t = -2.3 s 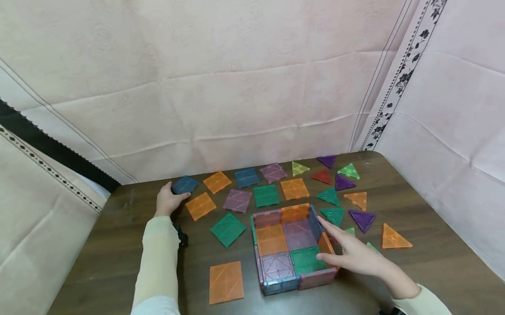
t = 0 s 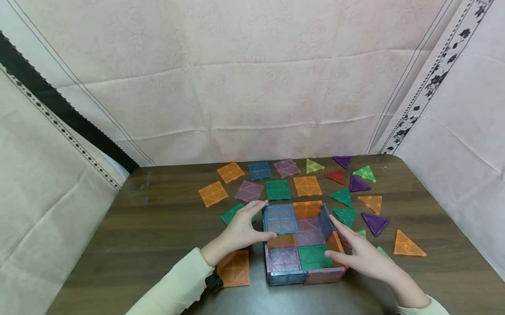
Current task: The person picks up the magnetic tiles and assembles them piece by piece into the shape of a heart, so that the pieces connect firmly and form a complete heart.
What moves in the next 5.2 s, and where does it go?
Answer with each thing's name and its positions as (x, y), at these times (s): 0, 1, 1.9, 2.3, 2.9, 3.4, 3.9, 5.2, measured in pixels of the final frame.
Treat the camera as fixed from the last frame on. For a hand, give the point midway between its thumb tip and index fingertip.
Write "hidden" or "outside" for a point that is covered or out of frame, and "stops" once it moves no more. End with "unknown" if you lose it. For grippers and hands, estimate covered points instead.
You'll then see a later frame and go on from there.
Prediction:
orange square tile: (213, 194) (215, 192) (223, 191) (257, 207) (298, 248) (303, 247) (309, 228) (311, 216)
left hand: (271, 216) (211, 187) (218, 190) (251, 206) (294, 242) (296, 237) (279, 214) (281, 217)

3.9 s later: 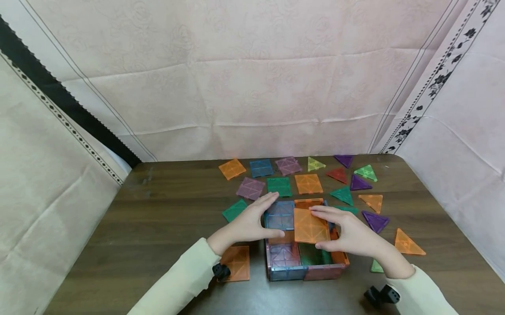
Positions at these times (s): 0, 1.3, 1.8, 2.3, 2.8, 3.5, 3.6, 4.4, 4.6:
orange square tile: (311, 225) (313, 213) stops
green square tile: (235, 211) (235, 211) (235, 211) (243, 211) (242, 212) (258, 224) (266, 232) (288, 247) (286, 246)
left hand: (280, 211) (282, 214) (274, 203) (244, 208) (239, 211) (256, 224) (263, 230) (284, 245) (278, 243)
right hand: (310, 227) (312, 213) (311, 214) (311, 214) (311, 214) (309, 212) (305, 217) (290, 244) (291, 246)

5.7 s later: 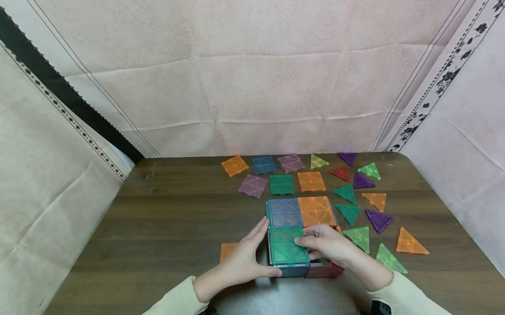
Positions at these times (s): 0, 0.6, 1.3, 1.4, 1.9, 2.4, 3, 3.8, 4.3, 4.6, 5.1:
orange square tile: (227, 250) (227, 250) (227, 250) (235, 260) (237, 262) (275, 244) (322, 242) stops
left hand: (274, 243) (273, 245) (232, 258) (232, 260) (235, 262) (269, 246) (315, 243) (324, 243) (274, 205) (266, 218) (270, 221)
right hand: (291, 241) (292, 241) (300, 238) (301, 238) (310, 236) (322, 232) (340, 231) (334, 241) (338, 226) (337, 217) (335, 217)

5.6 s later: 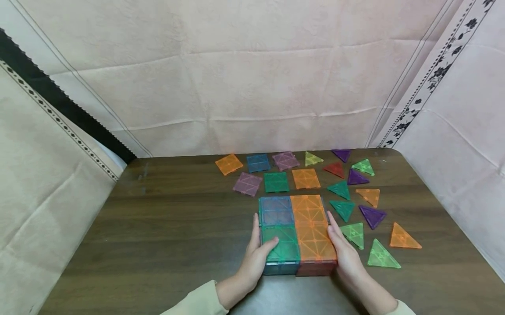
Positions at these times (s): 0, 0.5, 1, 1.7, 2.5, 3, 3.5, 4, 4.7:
blue square tile: (277, 210) (239, 215) (193, 199) (169, 175) stops
orange square tile: (309, 209) (272, 213) (223, 197) (197, 174) stops
green square tile: (281, 242) (237, 248) (186, 228) (161, 199) stops
orange square tile: (316, 242) (275, 246) (221, 226) (191, 197) stops
multicolored magnetic tile box: (297, 236) (257, 240) (206, 222) (180, 197) stops
light green triangle tile: (355, 234) (355, 234) (355, 234) (355, 234) (355, 234) (355, 234) (350, 235) (319, 231) (283, 232)
left hand: (264, 223) (227, 228) (178, 211) (152, 184) (168, 179) (169, 183) (168, 182) (210, 182) (290, 231)
right hand: (325, 216) (287, 220) (237, 207) (208, 181) (287, 202) (349, 229) (347, 235) (319, 225) (289, 227)

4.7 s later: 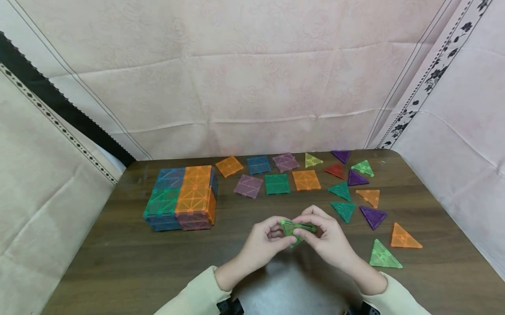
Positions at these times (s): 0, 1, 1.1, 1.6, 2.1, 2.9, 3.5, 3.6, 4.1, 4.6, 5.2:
light green triangle tile: (294, 231) (270, 230) (269, 230) (268, 233) (278, 238) (274, 237) (265, 235) (265, 235) (263, 234) (261, 233) (253, 231)
dark green triangle tile: (345, 210) (343, 209) (342, 209) (333, 223) (296, 235) (286, 230) (279, 226) (278, 226) (275, 224) (272, 220) (263, 223)
dark green triangle tile: (341, 190) (341, 190) (341, 190) (341, 190) (341, 190) (341, 190) (341, 190) (341, 191) (328, 201) (303, 215) (276, 220)
left hand: (293, 232) (269, 232) (268, 232) (268, 233) (277, 237) (277, 233) (266, 230) (266, 230) (264, 227) (261, 224) (254, 224)
right hand: (292, 228) (340, 212) (340, 212) (330, 225) (298, 241) (297, 218) (338, 192) (339, 193) (326, 200) (299, 207) (278, 219)

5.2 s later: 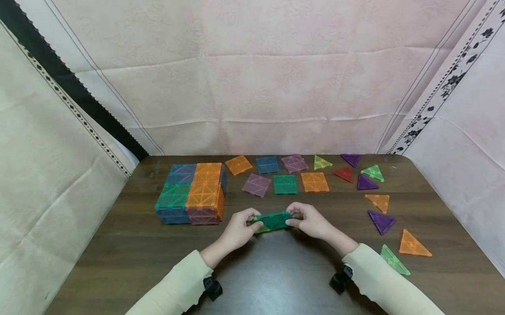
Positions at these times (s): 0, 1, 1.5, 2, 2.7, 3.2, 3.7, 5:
purple triangle tile: (381, 220) (381, 220) (381, 221) (379, 224) (324, 226) (299, 242) (297, 244) (287, 243)
light green triangle tile: (393, 260) (393, 260) (393, 260) (393, 260) (393, 260) (393, 260) hidden (378, 257)
left hand: (261, 222) (260, 222) (260, 222) (261, 215) (289, 223) (300, 240) (293, 244) (284, 243)
right hand: (284, 218) (319, 211) (380, 220) (377, 223) (323, 225) (300, 244) (329, 244) (376, 252)

